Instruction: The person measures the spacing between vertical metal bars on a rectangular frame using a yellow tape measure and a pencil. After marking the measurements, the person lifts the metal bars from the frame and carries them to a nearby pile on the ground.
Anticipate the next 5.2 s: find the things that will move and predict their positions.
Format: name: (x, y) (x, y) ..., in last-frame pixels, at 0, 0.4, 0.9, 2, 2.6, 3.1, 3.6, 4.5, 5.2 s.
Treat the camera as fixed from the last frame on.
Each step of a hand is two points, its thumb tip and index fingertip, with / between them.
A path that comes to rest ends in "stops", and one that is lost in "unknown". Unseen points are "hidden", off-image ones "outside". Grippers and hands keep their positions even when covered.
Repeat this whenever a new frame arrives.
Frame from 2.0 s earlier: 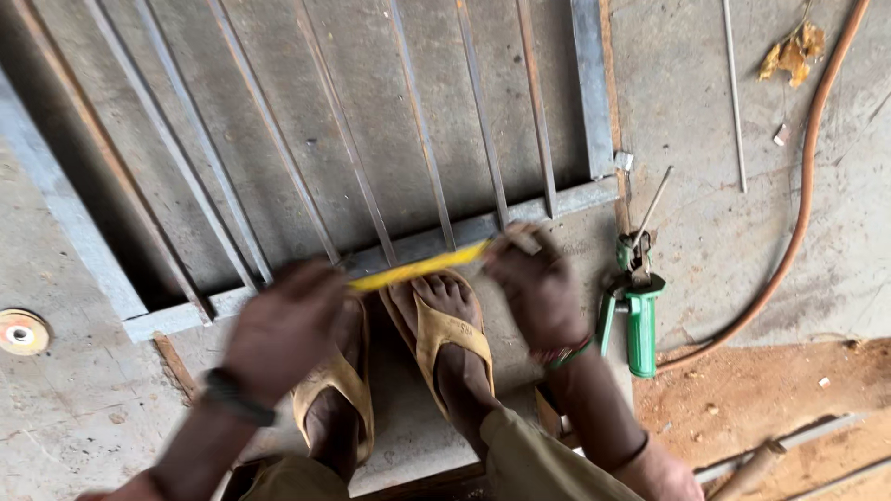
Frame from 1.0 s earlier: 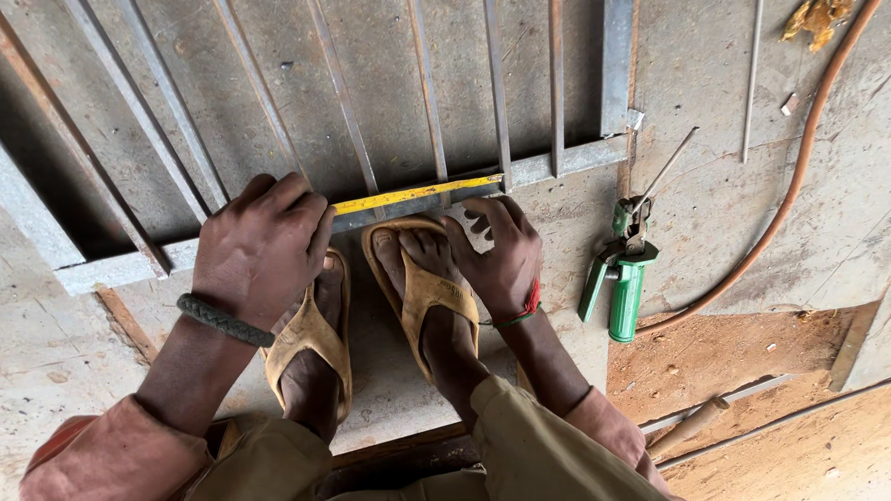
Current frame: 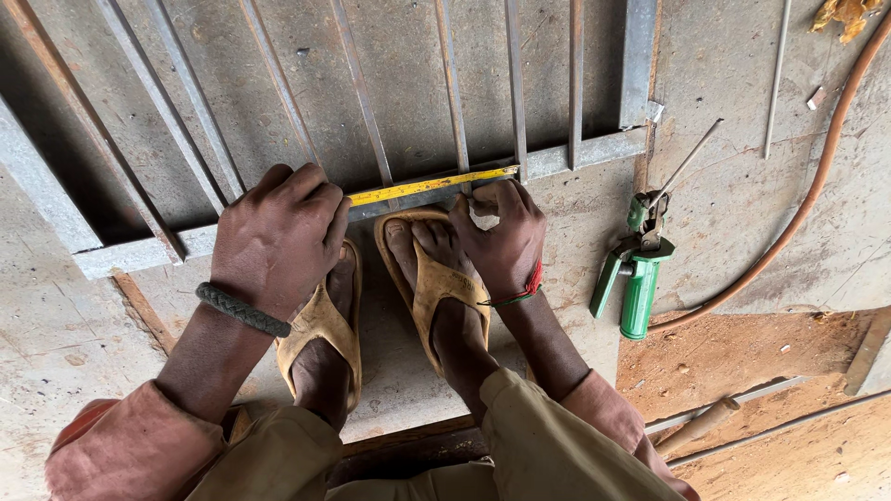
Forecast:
yellow tape measure: (381, 195) (384, 196) (318, 204) (332, 199) (334, 202) (337, 201) (335, 202) outside outside
thin square metal bar: (365, 100) (365, 100) (365, 100) (334, 89) (359, 96) (363, 96) (367, 98) outside outside
left hand: (343, 210)/(326, 211) (345, 213)/(336, 205) (274, 222)/(266, 220) (301, 212)/(280, 228) (302, 212)/(284, 227) (305, 216)/(287, 228) (305, 217)/(287, 226) outside outside
right hand: (458, 200)/(478, 200) (460, 199)/(477, 198) (431, 232)/(443, 225) (387, 212)/(414, 224) (408, 210)/(424, 238) (398, 204)/(425, 233) (402, 204)/(428, 232) (402, 225)/(421, 228) (399, 220)/(422, 229)

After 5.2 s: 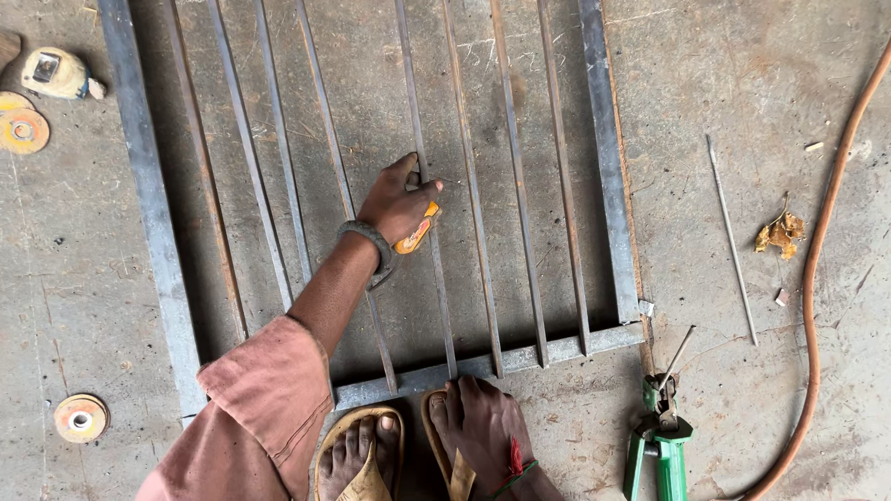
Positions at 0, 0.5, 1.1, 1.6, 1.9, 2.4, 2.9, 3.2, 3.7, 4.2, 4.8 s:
yellow tape measure: (416, 231) (439, 367) (378, 395) (381, 377) (383, 380) (439, 398) (520, 375) (468, 344) (431, 341) (480, 317) (485, 340)
thin square metal bar: (262, 195) (262, 195) (262, 195) (262, 195) (262, 195) (262, 195) (262, 195) (262, 195) (262, 195) (262, 195) (289, 322)
thin square metal bar: (425, 184) (345, 286) stops
left hand: (440, 182)/(424, 162) (484, 355)/(450, 280) (343, 413)/(338, 399) (351, 389)/(344, 387) (353, 392)/(343, 393) (419, 417)/(425, 405) (425, 406)/(432, 396) (261, 430)/(251, 420) (269, 429)/(253, 425) (237, 398)/(231, 391) (296, 313)/(254, 257)
right hand: (442, 390)/(460, 399) (464, 396)/(461, 385) (530, 369)/(540, 345) (519, 380)/(524, 365) (499, 390)/(502, 375) (426, 445)/(419, 400) (576, 383)/(572, 373) (512, 344)/(522, 334) (455, 341)/(469, 325) (512, 317)/(520, 310) (506, 332)/(520, 328)

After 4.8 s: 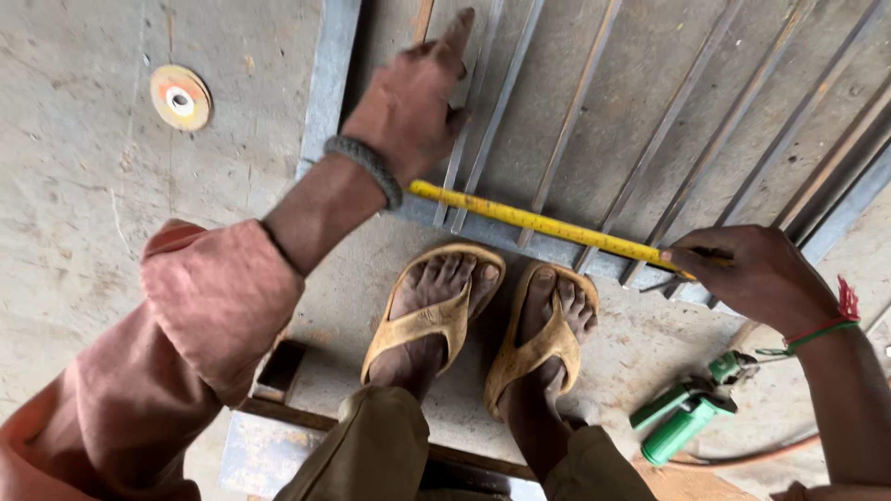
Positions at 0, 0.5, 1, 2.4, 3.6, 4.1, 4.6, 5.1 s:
yellow tape measure: (626, 249) (623, 249) (622, 249) (664, 287) (663, 289) (673, 288) (653, 287) (632, 269)
thin square metal bar: (466, 118) (471, 108) (472, 105) (478, 95) stops
thin square metal bar: (497, 114) (497, 114) (497, 114) (497, 114) (497, 114) (497, 114) (475, 195) (507, 198)
thin square metal bar: (568, 122) (568, 122) (568, 122) (590, 163) (590, 185) (595, 181) (592, 160) (592, 160)
left hand: (459, 112)/(460, 7) (470, 117)/(483, 1) (469, 114)/outside (566, 140)/(598, 31) (585, 145)/(605, 96) (582, 130)/(587, 77) (502, 62)/(514, 23) (534, 90)/(542, 41)
right hand: (666, 255)/(673, 257) (666, 256)/(675, 254) (668, 257)/(676, 255) (694, 297)/(694, 287) (694, 295)/(694, 285) (705, 301)/(706, 290) (687, 297)/(686, 289) (659, 275)/(659, 271)

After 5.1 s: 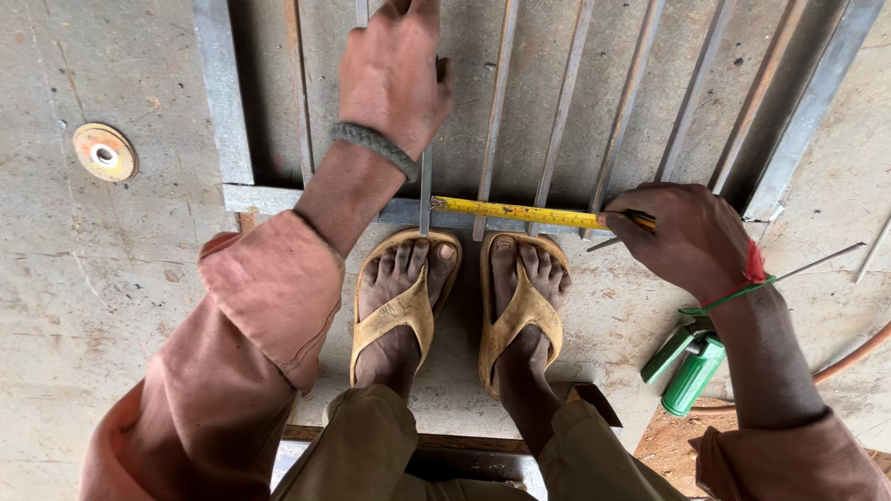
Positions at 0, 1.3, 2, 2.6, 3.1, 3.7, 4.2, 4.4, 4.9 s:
yellow tape measure: (579, 218) (532, 200) (528, 204) (478, 198) (469, 202) (476, 192) hidden hidden hidden
thin square metal bar: (362, 14) (362, 14) (362, 14) (362, 14) (371, 125) (353, 70) outside outside outside
thin square metal bar: (426, 174) (419, 156) (411, 157) outside stops
left hand: (431, 57)/(418, 4) (453, 67)/(436, 27) (457, 69)/(439, 42) (362, 244)/(346, 231) (380, 229)/(362, 216) (382, 251)/(354, 226) (382, 234)/(365, 218) (385, 228)/(369, 214) (384, 230)/(372, 216)
right hand: (606, 218)/(608, 214) (563, 199)/(566, 203) (561, 202)/(564, 204) (507, 200)/(516, 198) (490, 199)/(498, 192) (504, 201)/(507, 189) (414, 101)/(349, 50) (380, 80)/(346, 36) (381, 82)/(375, 51)

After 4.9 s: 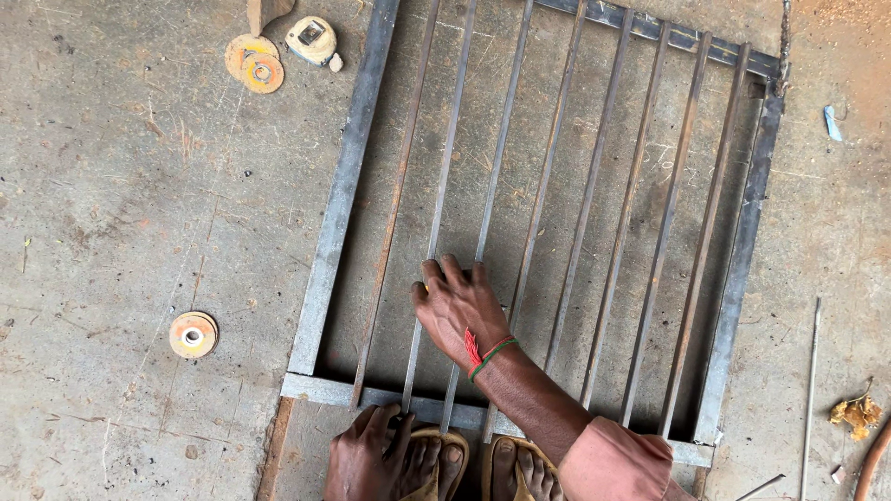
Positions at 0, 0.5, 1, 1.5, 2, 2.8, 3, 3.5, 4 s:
yellow tape measure: hidden hidden hidden (475, 474) (543, 433) (519, 403) (519, 401) (572, 420) (564, 417)
thin square metal bar: (441, 192) (449, 196) (450, 219) (436, 289) (436, 289) (436, 289) (436, 289) (407, 335) (414, 339)
left hand: (405, 421)/(395, 405) (405, 420)/(395, 404) (411, 420)/(397, 410) (455, 463)/(465, 441) (368, 406)/(371, 394) (362, 405)/(352, 382) (361, 404)/(351, 382) (404, 423)/(393, 395) (404, 421)/(396, 399)
right hand: (430, 308)/(429, 287) (437, 308)/(430, 284) (438, 309)/(418, 281) (480, 495)/(461, 389) (577, 437)/(578, 433) (545, 403)/(552, 400) (545, 402)/(553, 399) (598, 429)/(608, 423) (592, 421)/(595, 415)

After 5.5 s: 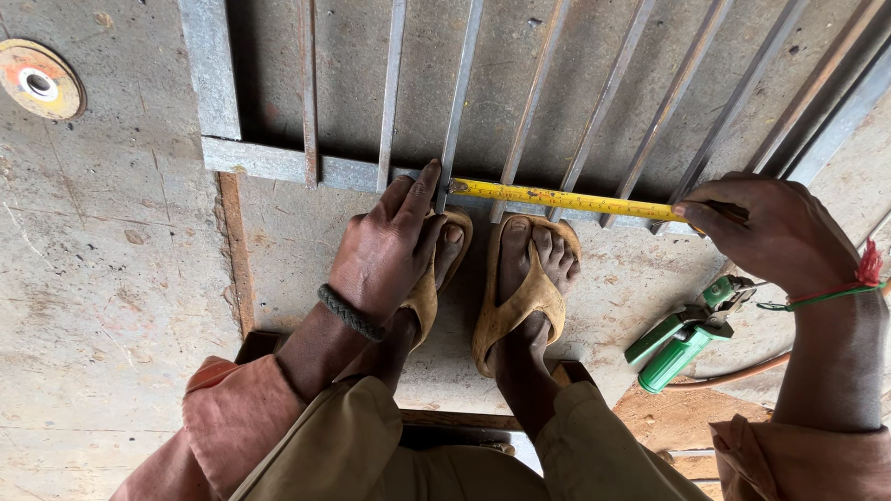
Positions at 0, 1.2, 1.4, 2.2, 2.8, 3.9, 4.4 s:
yellow tape measure: (640, 209) (664, 216) (654, 216) (752, 197) (521, 219) (513, 187) (513, 188)
thin square metal bar: (458, 104) (489, 81) stops
thin square metal bar: (528, 111) (530, 117) (534, 120) (594, 123) stops
left hand: (439, 218)/(431, 159) (483, 225)/(483, 172) (487, 223)/(495, 170) (526, 236)/(533, 164) (485, 231)/(490, 200) (482, 191)/(468, 186) (481, 193)/(469, 187)
right hand: (683, 212)/(687, 210) (702, 221)/(705, 221) (692, 216)/(695, 209) (758, 206)/(743, 206) (614, 226)/(592, 226) (607, 232)/(630, 208) (607, 231)/(631, 206)

